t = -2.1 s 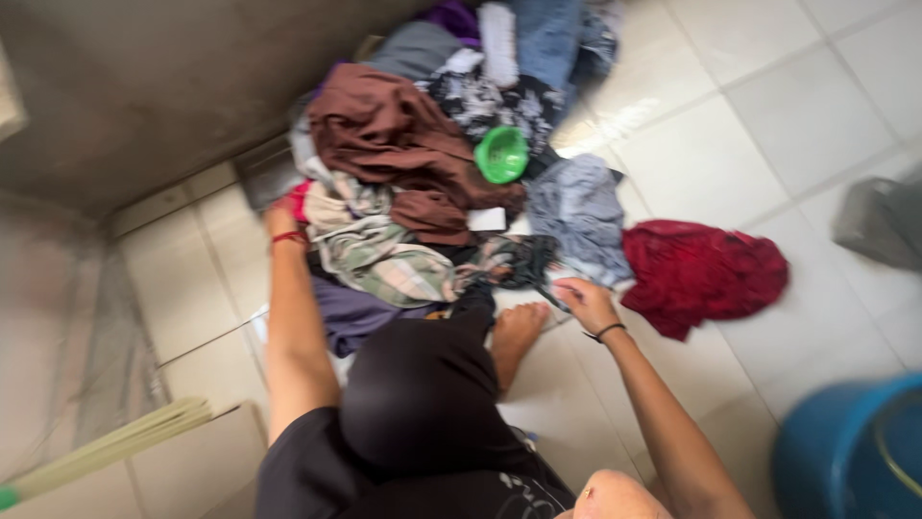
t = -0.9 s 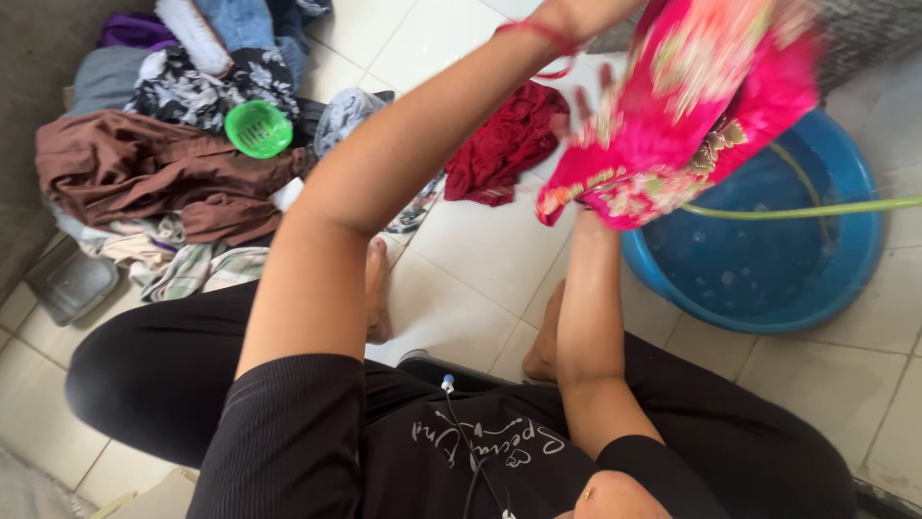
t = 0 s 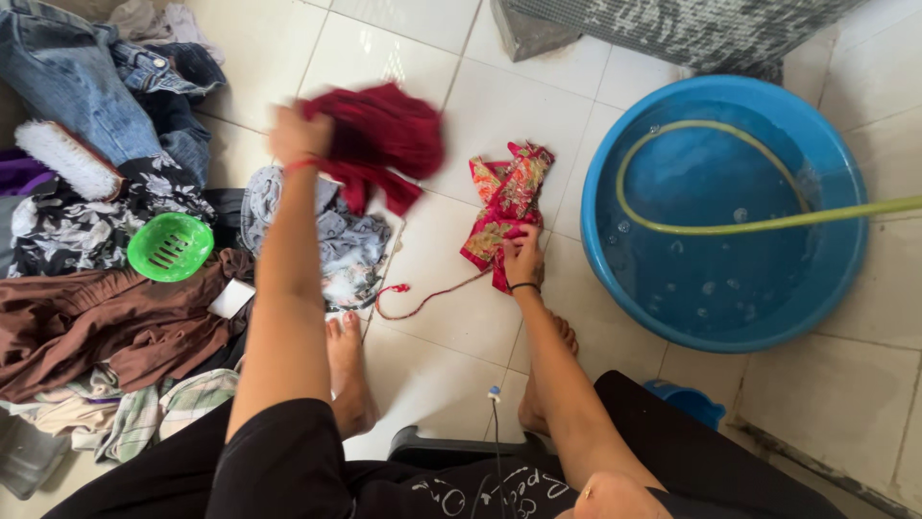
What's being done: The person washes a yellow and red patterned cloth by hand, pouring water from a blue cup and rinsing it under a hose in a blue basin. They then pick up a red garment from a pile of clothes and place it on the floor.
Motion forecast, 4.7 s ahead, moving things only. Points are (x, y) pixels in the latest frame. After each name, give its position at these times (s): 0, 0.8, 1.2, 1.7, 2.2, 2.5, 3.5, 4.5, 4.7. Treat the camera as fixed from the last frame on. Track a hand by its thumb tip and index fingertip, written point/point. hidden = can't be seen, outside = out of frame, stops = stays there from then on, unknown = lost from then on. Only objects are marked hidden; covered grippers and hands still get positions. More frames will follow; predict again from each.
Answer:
pink-red blouse with gold embroidery: (507, 209) (502, 172) (458, 85) (447, 153) (393, 216) (397, 204) (404, 164) (396, 174) (396, 174)
plain dark red garment: (375, 137) (249, 124) stops
left hand: (319, 118)/(305, 112) (450, 146)/(458, 153) (305, 8)/(309, 25) (306, 73)/(306, 86) (439, 141)/(427, 139) (410, 130)/(396, 133) (272, 124)/(242, 105) (407, 174)/(411, 162) (277, 240)/(263, 239)
right hand: (505, 240)/(518, 231) (537, 205)/(549, 192) (555, 45)/(562, 43) (539, 110)/(526, 90) (426, 198)/(439, 193) (415, 196)/(399, 198) (455, 267)/(442, 254) (506, 155)/(501, 141) (574, 166)/(574, 159)

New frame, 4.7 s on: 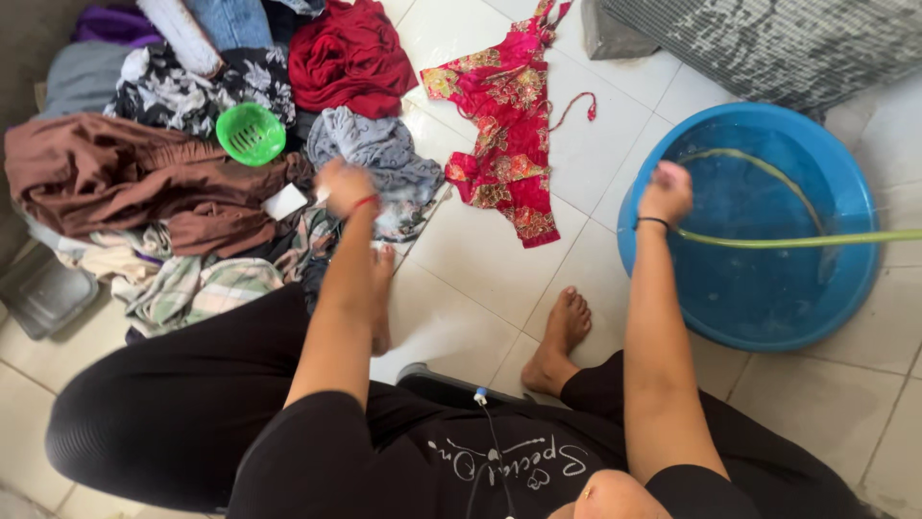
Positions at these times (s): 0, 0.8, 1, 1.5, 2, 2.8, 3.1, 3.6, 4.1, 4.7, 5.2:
pink-red blouse with gold embroidery: (504, 130) (504, 130) (504, 130) (512, 116) (514, 129) (506, 144) (505, 137) (504, 142) (508, 143) (501, 156) (507, 211)
white soap bar: (284, 202) (292, 208) (323, 189) (539, 197) (548, 209) (516, 187) (464, 207) (480, 182) (477, 188) (517, 202) (472, 266)
left hand: (360, 166)/(348, 162) (315, 199)/(262, 212) (351, 186)/(304, 186) (532, 224)/(530, 182) (504, 254)/(510, 234) (490, 282)/(493, 266) (487, 276)/(490, 260) (486, 285)/(479, 286) (487, 294)/(484, 284) (479, 272)/(479, 265) (491, 305)/(494, 299)
right hand: (659, 168)/(661, 161) (651, 164)/(657, 156) (674, 203)/(673, 201) (533, 210)/(538, 199) (532, 214)/(543, 200) (501, 199)/(508, 185) (458, 219)/(456, 201) (472, 188)/(480, 164) (467, 195)/(474, 170) (508, 198)/(524, 182) (470, 274)/(461, 255)

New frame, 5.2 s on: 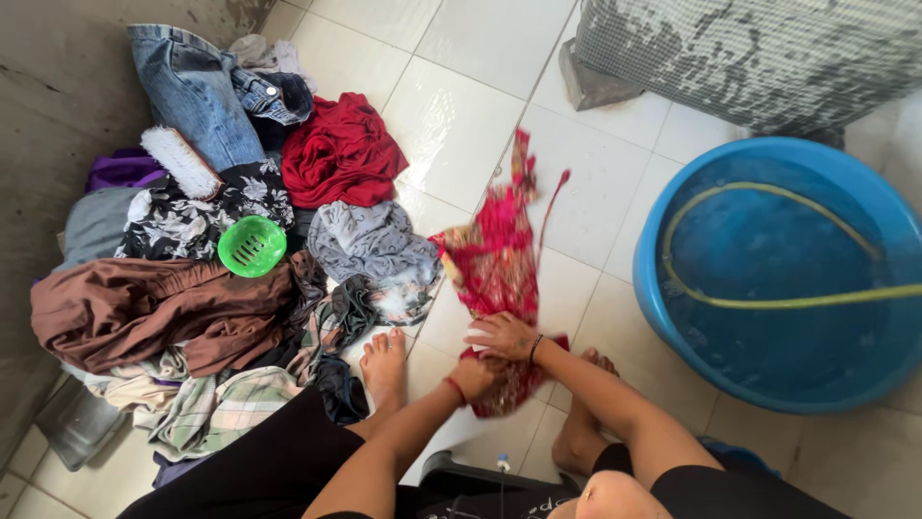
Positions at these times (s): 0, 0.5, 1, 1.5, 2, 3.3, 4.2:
pink-red blouse with gold embroidery: (498, 281) (513, 280) (506, 315) (503, 322) (512, 304) (504, 334) (508, 369)
white soap bar: (477, 337) (473, 309) (489, 228) (493, 221) (521, 214) (481, 209) (373, 221)
left hand: (504, 375)/(506, 367) (506, 390)/(514, 375) (495, 309)/(496, 301) (489, 362)/(495, 343) (494, 351)/(498, 338) (511, 362)/(505, 345) (504, 344)/(493, 319)
right hand: (475, 347)/(463, 330) (467, 309)/(463, 292) (476, 236)/(489, 218) (479, 234)/(487, 217) (505, 227)/(521, 203) (463, 220)/(488, 196) (509, 305)/(511, 307)

